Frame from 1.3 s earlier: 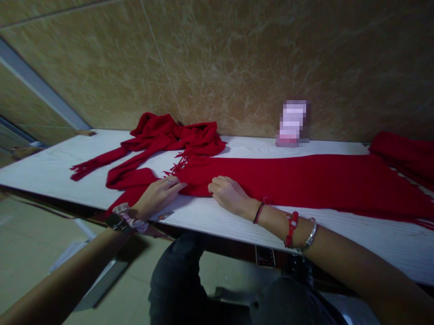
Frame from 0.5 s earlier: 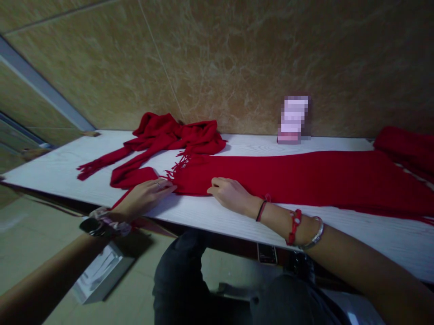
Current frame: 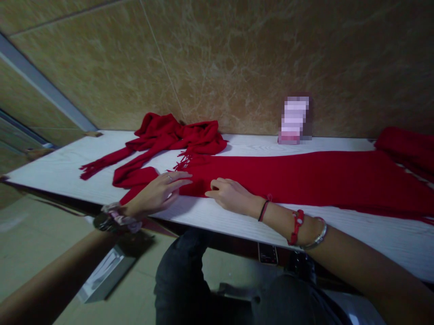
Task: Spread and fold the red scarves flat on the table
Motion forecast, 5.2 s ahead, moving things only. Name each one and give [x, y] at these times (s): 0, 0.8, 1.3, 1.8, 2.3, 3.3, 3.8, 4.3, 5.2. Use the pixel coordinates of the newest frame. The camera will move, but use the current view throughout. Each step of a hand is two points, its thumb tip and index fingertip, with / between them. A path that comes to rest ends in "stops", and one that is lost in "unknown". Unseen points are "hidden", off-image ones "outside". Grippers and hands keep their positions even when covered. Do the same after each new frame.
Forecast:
left hand: [180, 190]/[193, 184] [206, 187]/[213, 176] [194, 166]/[190, 160] [199, 157]/[193, 150] [184, 160]/[185, 149] [185, 166]/[180, 166] [179, 169]/[181, 165] [171, 166]/[172, 161] [163, 172]/[167, 172]
right hand: [213, 198]/[209, 199] [221, 194]/[221, 177] stops

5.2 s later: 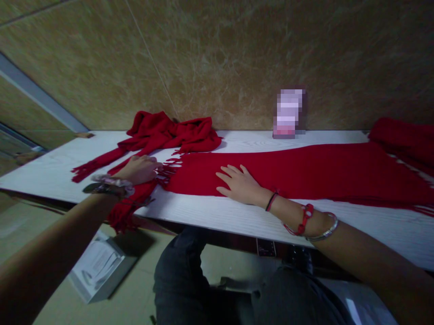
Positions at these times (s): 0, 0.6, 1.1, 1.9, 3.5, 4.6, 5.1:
left hand: [157, 172]/[161, 171] [147, 166]/[153, 165] [170, 161]/[170, 160] [194, 158]/[193, 153] [166, 146]/[164, 139] [181, 154]/[181, 153] [172, 150]/[171, 148]

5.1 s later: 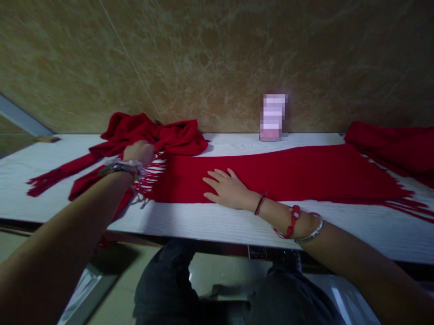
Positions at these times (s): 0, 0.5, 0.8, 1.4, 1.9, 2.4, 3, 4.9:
left hand: [156, 155]/[154, 153] [164, 157]/[166, 158] [163, 168]/[169, 164] [146, 172]/[146, 168] [169, 177]/[174, 171] [167, 198]/[180, 186] [165, 165]/[172, 164] [175, 162]/[170, 163]

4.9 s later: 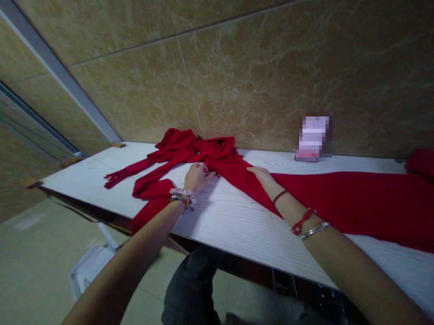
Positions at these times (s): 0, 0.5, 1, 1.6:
left hand: [212, 172]/[207, 172] [180, 160]/[180, 153] [198, 169]/[199, 166] [211, 195]/[217, 187]

